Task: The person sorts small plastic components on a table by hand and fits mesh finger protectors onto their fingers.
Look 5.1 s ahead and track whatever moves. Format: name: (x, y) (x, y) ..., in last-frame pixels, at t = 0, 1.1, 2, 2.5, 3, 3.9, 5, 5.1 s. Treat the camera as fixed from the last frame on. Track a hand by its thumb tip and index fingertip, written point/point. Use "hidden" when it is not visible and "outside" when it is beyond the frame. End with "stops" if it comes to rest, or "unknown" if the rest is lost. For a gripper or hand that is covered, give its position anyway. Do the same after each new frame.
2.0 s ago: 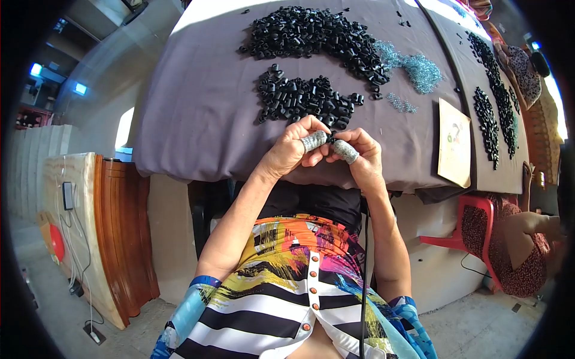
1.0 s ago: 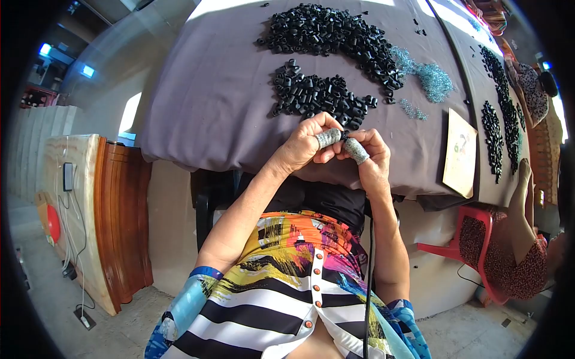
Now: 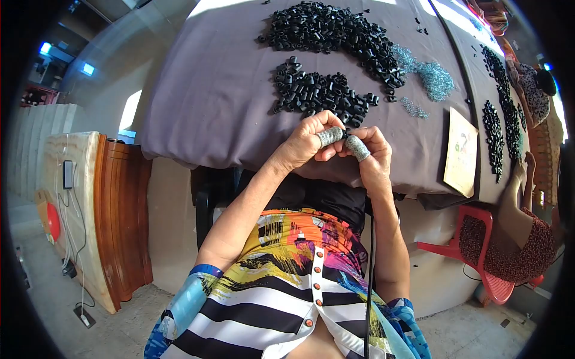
small black plastic clip: (346, 134) (346, 142) (346, 143) hidden hidden hidden (346, 151) (346, 150)
left hand: (339, 130)/(341, 131) (339, 139)/(343, 139) (339, 143)/(340, 143) (339, 145)/(341, 146) (338, 143)/(340, 144) (339, 144)/(344, 145) (342, 141)/(347, 136) (344, 139)/(347, 134)
right hand: (351, 140)/(353, 138) (349, 147)/(351, 144) (345, 148)/(353, 147) (344, 149)/(353, 150) (344, 148)/(353, 150) (346, 147)/(355, 149) (340, 160)/(337, 138) (339, 161)/(338, 139)

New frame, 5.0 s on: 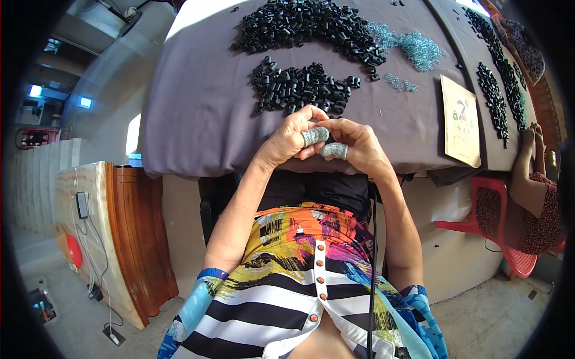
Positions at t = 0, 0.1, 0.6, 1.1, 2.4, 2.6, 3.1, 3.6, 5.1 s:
small black plastic clip: (330, 139) (329, 138) (329, 129) (324, 121) (326, 125) (327, 125) (326, 127) (327, 131) hidden
left hand: (323, 130)/(328, 124) (325, 128)/(328, 122) (321, 126)/(325, 121) (313, 120)/(319, 114) (320, 122)/(322, 120) (321, 123)/(322, 120) (321, 125)/(321, 125) (319, 132)/(322, 129) (316, 133)/(319, 130)
right hand: (325, 150)/(319, 128) (324, 150)/(320, 129) (327, 139)/(335, 128) (338, 128)/(330, 121) (333, 125)/(329, 121) (334, 125)/(333, 124) (331, 130)/(335, 129) (330, 135)/(337, 134) (325, 135)/(333, 138)

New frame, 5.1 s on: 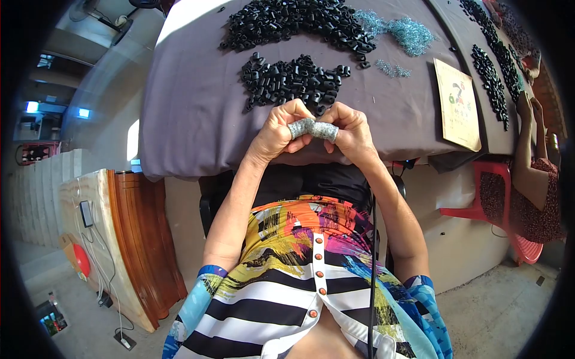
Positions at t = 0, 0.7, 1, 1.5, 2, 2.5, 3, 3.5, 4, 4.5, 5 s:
left hand: (307, 124)/(309, 121) (307, 116)/(310, 116) (307, 114)/(312, 109) (305, 110)/(309, 106) (309, 113)/(311, 108) (308, 111)/(310, 108) (310, 114)/(312, 111) (311, 114)/(313, 115) (310, 118)/(310, 119) (310, 119)/(309, 117) (308, 126)/(308, 123)
right hand: (316, 126)/(324, 128) (317, 116)/(325, 120) (323, 117)/(326, 117) (325, 114)/(323, 111) (323, 117)/(326, 114) (324, 116)/(325, 114) (321, 118)/(325, 118) (323, 118)/(326, 118) (320, 123)/(324, 122) (316, 124)/(322, 122) (315, 129)/(322, 127)

